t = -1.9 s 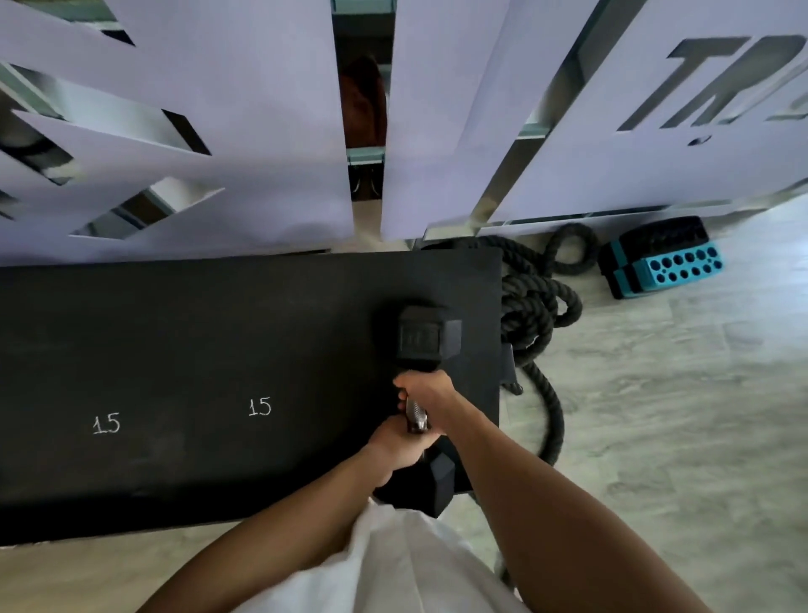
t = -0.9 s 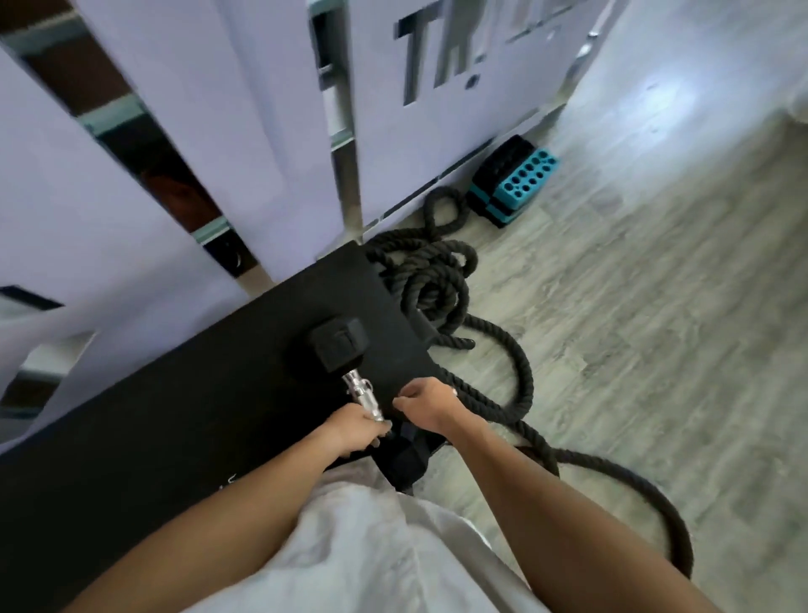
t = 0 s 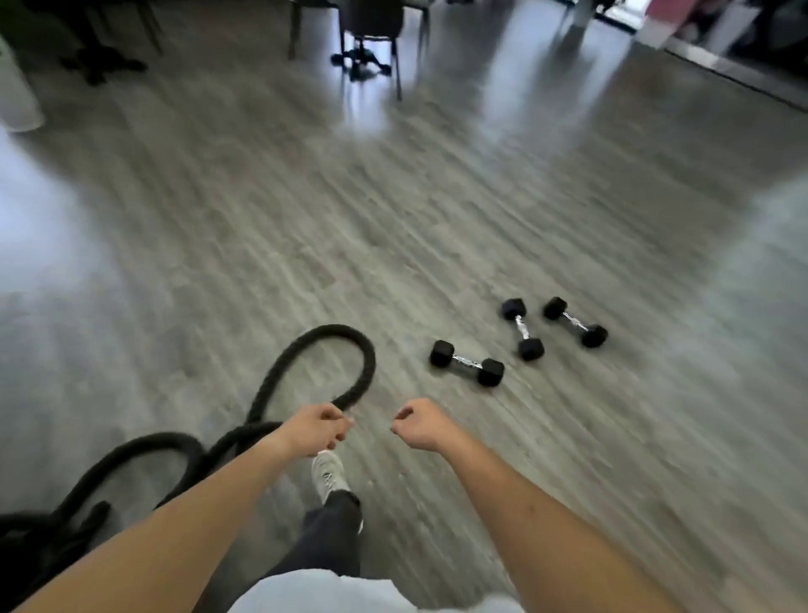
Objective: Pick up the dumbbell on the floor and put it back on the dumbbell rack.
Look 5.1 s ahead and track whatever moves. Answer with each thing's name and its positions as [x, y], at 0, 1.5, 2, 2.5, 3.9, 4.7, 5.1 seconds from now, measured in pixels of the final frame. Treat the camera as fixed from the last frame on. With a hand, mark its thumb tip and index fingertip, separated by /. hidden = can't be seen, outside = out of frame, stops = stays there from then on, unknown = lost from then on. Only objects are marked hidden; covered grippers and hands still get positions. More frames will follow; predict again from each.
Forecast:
black hex dumbbell marked 20: [467, 363] [467, 363] [465, 361] [477, 351] [413, 396] outside outside
left hand: [352, 420]/[348, 429] [500, 311]/[500, 317] [453, 341]/[433, 348] [466, 324]/[445, 332] [391, 397]/[350, 440] outside outside
right hand: [397, 427]/[398, 435] [507, 310]/[503, 315] [462, 361]/[463, 357] [475, 351]/[470, 352] [410, 406]/[415, 406] outside outside

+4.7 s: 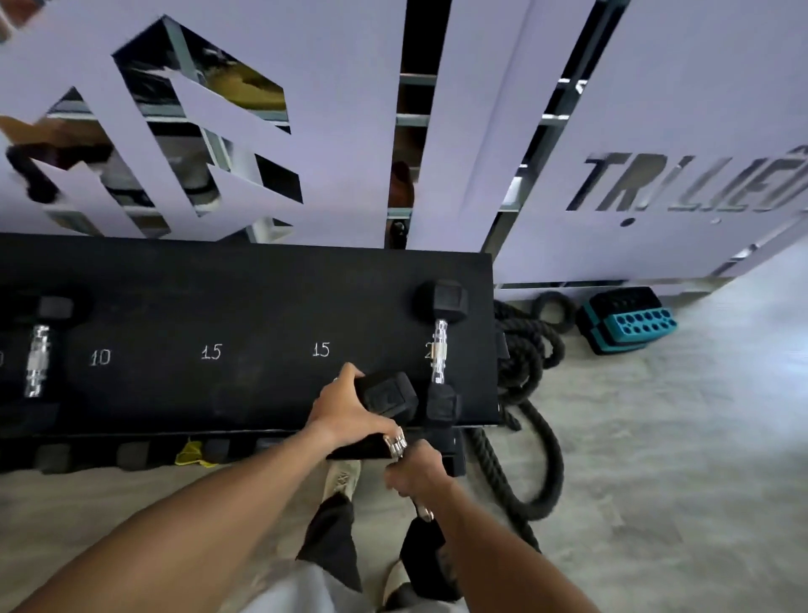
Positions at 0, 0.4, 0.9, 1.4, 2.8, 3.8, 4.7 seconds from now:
black hex dumbbell marked 20: [410, 476] [372, 368] [372, 341] [371, 346] hidden hidden hidden
left hand: [402, 430]/[368, 388] [373, 325]/[361, 293] [375, 303]/[371, 272] [375, 316]/[370, 281] outside unknown
right hand: [390, 472]/[393, 477] [357, 374]/[360, 372] [358, 341]/[366, 345] [361, 347]/[371, 347] outside unknown

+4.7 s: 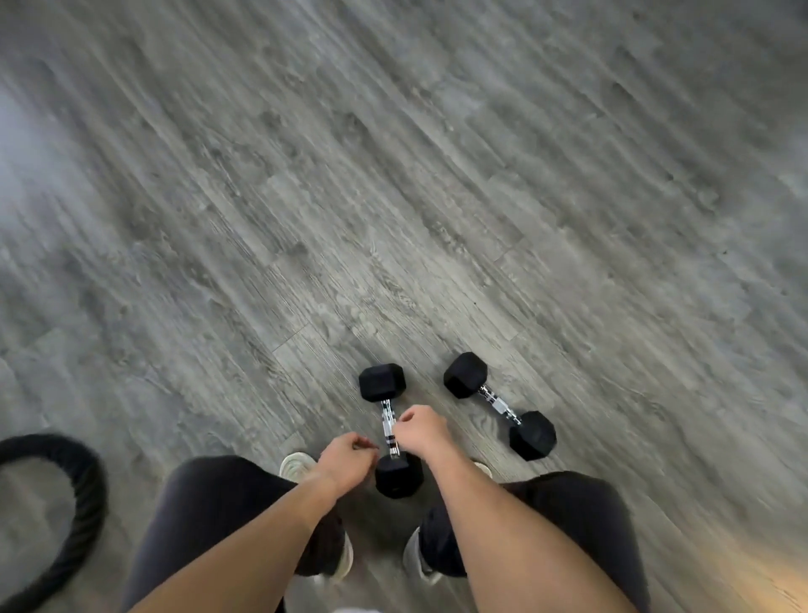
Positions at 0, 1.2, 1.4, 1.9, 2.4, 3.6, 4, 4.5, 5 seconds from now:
black hex dumbbell marked 15: [390, 428] [393, 491] [355, 546] outside hidden hidden hidden hidden hidden
left hand: [374, 457]/[377, 455] [426, 567]/[429, 565] outside/[395, 600] unknown
right hand: [397, 426]/[394, 425] [359, 464]/[358, 459] [304, 518]/[294, 511] outside unknown

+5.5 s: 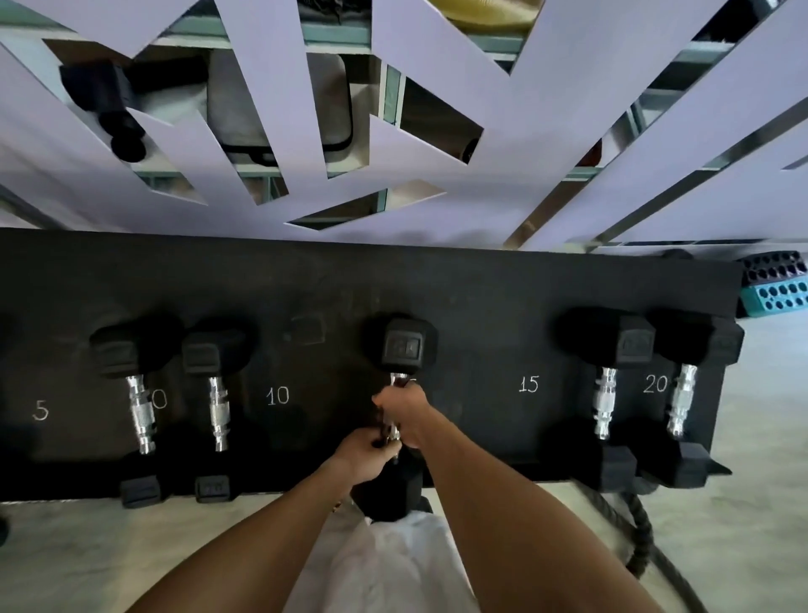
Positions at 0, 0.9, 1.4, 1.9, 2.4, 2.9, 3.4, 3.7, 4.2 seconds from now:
left hand: [398, 441]/[399, 454] [390, 419]/[385, 424] [377, 434]/[376, 434] [432, 496]/[426, 504] outside outside outside outside outside
right hand: [377, 399]/[380, 394] [370, 386]/[366, 378] [371, 400]/[386, 390] [483, 505]/[476, 500] outside outside outside unknown

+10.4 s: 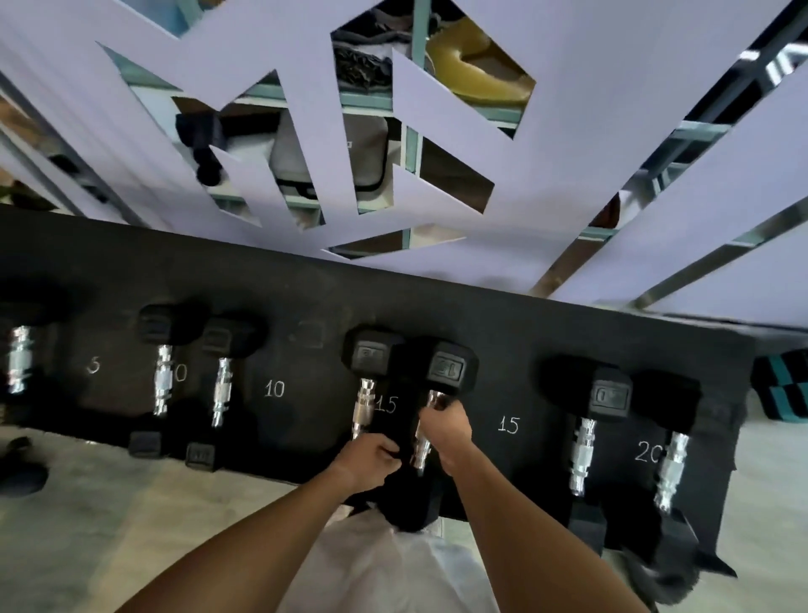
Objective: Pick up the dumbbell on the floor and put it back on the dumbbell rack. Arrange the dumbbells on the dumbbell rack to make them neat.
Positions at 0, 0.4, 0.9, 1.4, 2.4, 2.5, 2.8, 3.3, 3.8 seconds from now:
small black hex dumbbell: hidden outside outside outside outside outside [6, 354] outside outside
small black hex dumbbell: [19, 359] [19, 359] [19, 359] [19, 359] [17, 358] [26, 360] [42, 363] [32, 359] [11, 357]
left hand: [426, 450]/[429, 440] [272, 507]/[272, 506] [2, 575]/[11, 567] outside [1, 327]/[15, 332] [9, 329]/[20, 334] [31, 335]/[46, 330] [22, 338]/[32, 338] [85, 381]/[84, 377]
right hand: [424, 410]/[434, 409] [337, 449]/[332, 451] [92, 502]/[86, 513] outside [20, 337]/[23, 344] [28, 338]/[40, 345] [49, 344]/[60, 350] [27, 360]/[62, 356] [160, 371]/[160, 377]

